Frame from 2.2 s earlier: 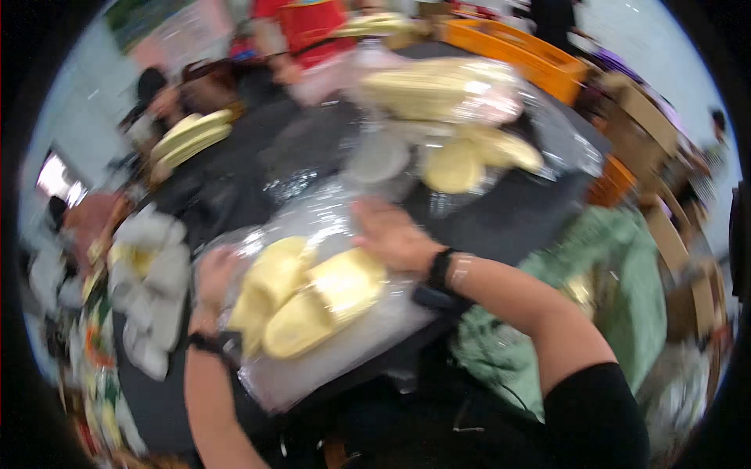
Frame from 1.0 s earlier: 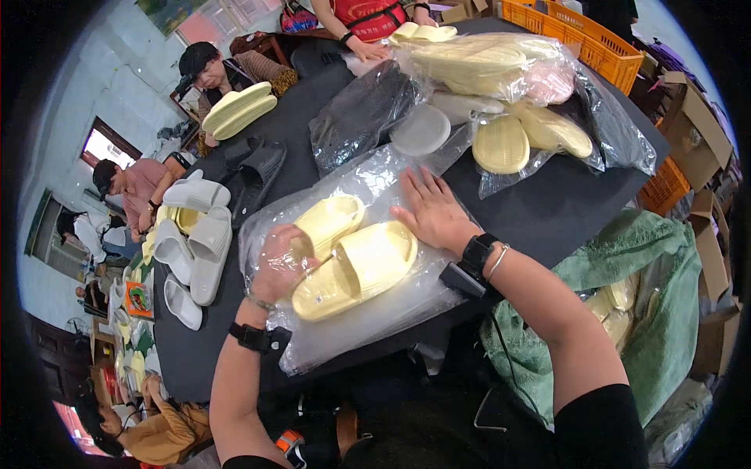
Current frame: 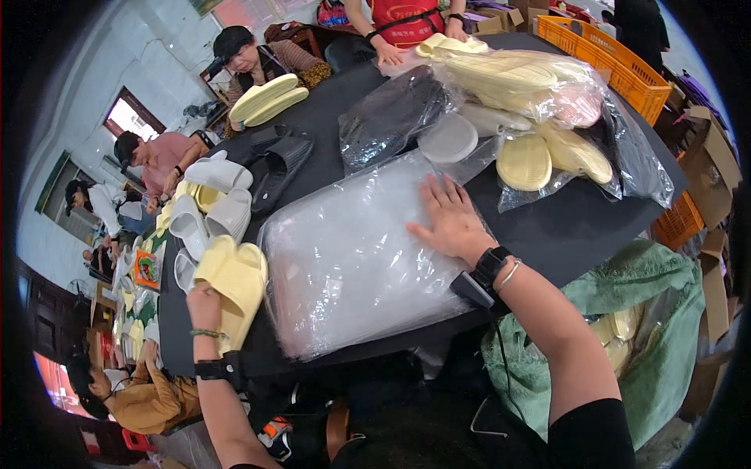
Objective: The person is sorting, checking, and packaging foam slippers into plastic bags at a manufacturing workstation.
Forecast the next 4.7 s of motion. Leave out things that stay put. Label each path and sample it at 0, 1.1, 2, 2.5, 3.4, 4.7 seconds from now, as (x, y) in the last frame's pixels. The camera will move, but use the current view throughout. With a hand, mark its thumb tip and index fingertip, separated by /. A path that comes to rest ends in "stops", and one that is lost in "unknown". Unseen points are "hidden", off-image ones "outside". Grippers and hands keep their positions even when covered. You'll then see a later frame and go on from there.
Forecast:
pair of yellow slippers: (231, 287) (341, 264) (377, 221) (291, 256) (342, 288) (420, 221)
left hand: (211, 292)/(212, 290) (342, 259)/(338, 256) (383, 213)/(381, 214) (286, 249)/(279, 252) (343, 283)/(334, 287) (420, 215)/(413, 213)
right hand: (413, 225)/(428, 183) (439, 266)/(439, 227) (440, 268)/(450, 224) (447, 266)/(448, 224) (451, 288)/(467, 242) (439, 317)/(459, 263)

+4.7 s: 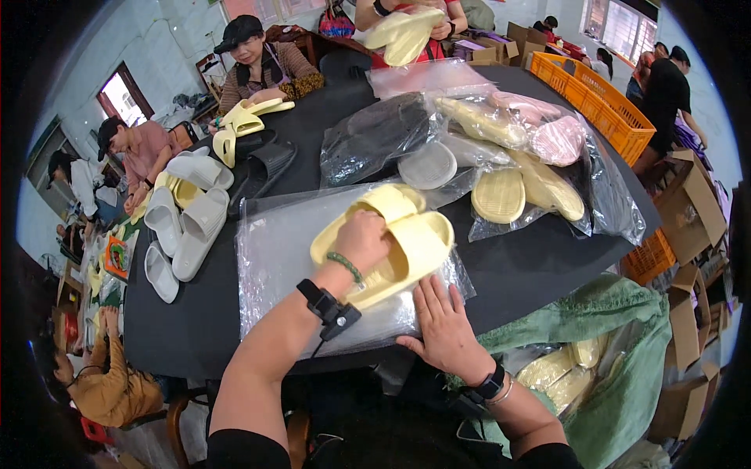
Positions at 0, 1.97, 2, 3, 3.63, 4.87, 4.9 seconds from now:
pair of yellow slippers: (387, 243) (267, 294) (266, 294) (147, 295) stops
pair of black slippers: (375, 137) (375, 137) (375, 137) (375, 137) (375, 137) (434, 118) (440, 135)
clear plastic bag: (375, 140) (375, 140) (375, 140) (375, 140) (375, 140) (430, 89) (436, 101)
left hand: (388, 237)/(381, 234) (255, 292)/(247, 281) (265, 294)/(252, 281) (169, 283)/(158, 277) (327, 321)/(314, 289) (334, 320)/(318, 290) (334, 320)/(317, 289)
right hand: (399, 338)/(422, 287) (413, 333)/(424, 283) (415, 332)/(426, 283) (412, 334)/(425, 287) (435, 308)/(434, 270) outside outside

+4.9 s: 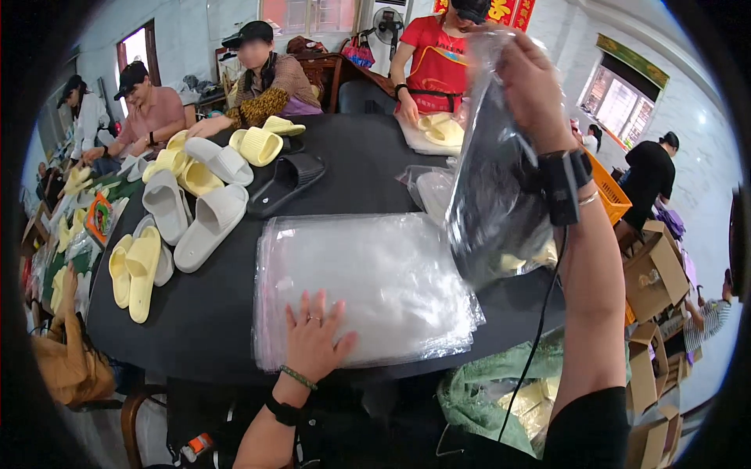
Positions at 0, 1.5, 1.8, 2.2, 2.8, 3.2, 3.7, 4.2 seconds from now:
pair of black slippers: (498, 193) (359, 262) (367, 265) (370, 269) (371, 270) (365, 279) stops
clear plastic bag: (498, 166) (350, 269) (353, 274) (357, 275) (356, 277) (351, 287) stops
left hand: (354, 335)/(340, 305) (351, 335)/(335, 313) (349, 336)/(333, 315) (347, 339)/(333, 318) (352, 336)/(336, 318) (283, 350)/(275, 328) (235, 336)/(228, 336) (265, 327)/(263, 321)
right hand: (506, 39)/(491, 29) (440, 301)/(434, 281) (452, 304)/(446, 292) (455, 315)/(445, 299) (454, 311)/(450, 293) (451, 312)/(447, 294) (456, 305)/(452, 291) (453, 311)/(449, 297)

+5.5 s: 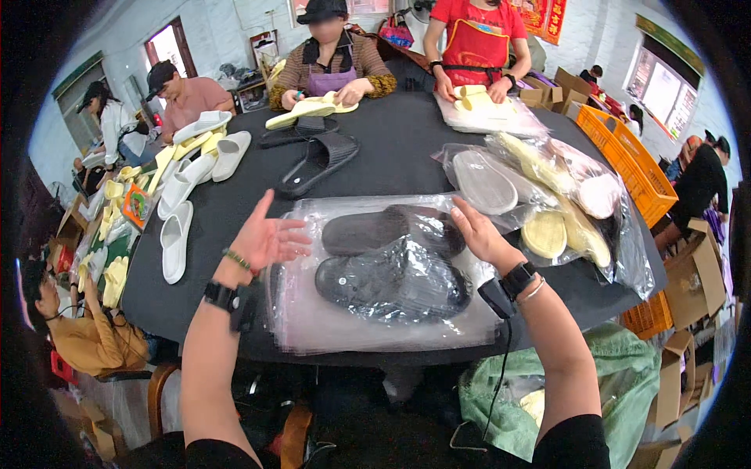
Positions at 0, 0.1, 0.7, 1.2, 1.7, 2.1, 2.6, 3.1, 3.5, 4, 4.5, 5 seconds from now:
pair of black slippers: (393, 263) (393, 263) (388, 263) (387, 263) (391, 263) (393, 263) (394, 267) (322, 264) (309, 267) (258, 268) (171, 258) (360, 246)
left hand: (270, 194)/(306, 226) (285, 194)/(309, 220) (276, 200)/(306, 206) (297, 272)/(304, 239) (318, 267)/(325, 231) (367, 277)/(385, 235) (389, 270)/(392, 255) (294, 268)/(307, 255) (296, 268)/(305, 254) (254, 267)/(256, 262) (173, 254)/(163, 259) (364, 247)/(355, 241)
right hand: (454, 213)/(454, 199) (453, 207)/(457, 193) (450, 225)/(459, 201) (462, 297)/(463, 215) unknown

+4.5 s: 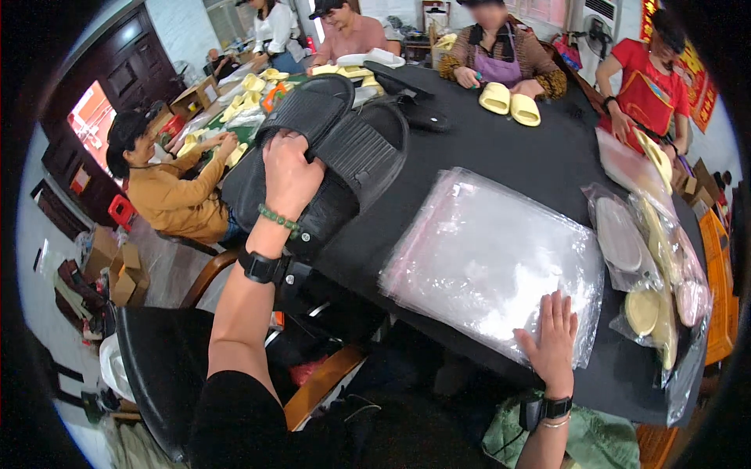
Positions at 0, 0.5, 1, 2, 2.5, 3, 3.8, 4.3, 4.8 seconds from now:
pair of black slippers: (319, 158) (512, 237) (489, 253) (487, 278) (487, 274) (486, 276) (410, 226) (366, 155) (321, 140)
left hand: (319, 157)/(305, 156) (507, 239)/(502, 229) (498, 249)/(489, 232) (503, 281)/(500, 267) (473, 277)/(478, 264) (490, 292)/(484, 260) (418, 227)/(408, 220) (359, 148)/(356, 142) (429, 224)/(431, 184)

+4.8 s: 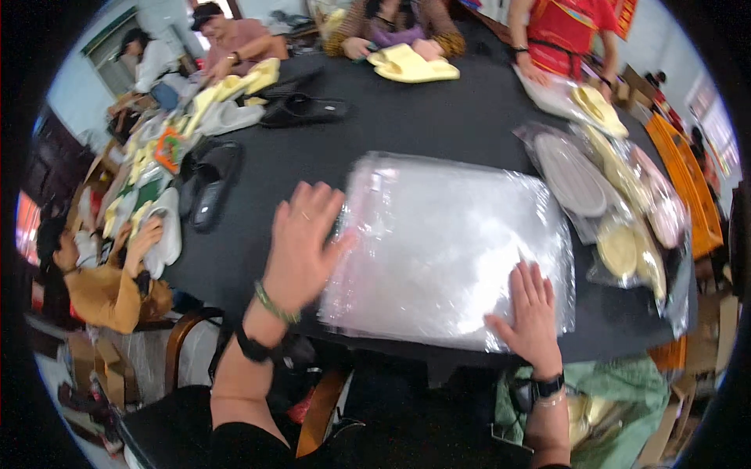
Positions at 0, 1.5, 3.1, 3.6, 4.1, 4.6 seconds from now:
bagged pair of yellow slippers: hidden (627, 253) (560, 166) (432, 236) (457, 239) (467, 243)
left hand: (349, 240)/(337, 194) (428, 316)/(426, 274) (437, 317)/(434, 276) (433, 318)/(427, 283) (439, 316)/(429, 290) (441, 320)/(433, 286)
right hand: (490, 316)/(522, 270) (623, 271)/(626, 246) (652, 159)/(635, 143) (507, 271)/(522, 242) (541, 288)/(554, 249) (547, 299)/(549, 274)

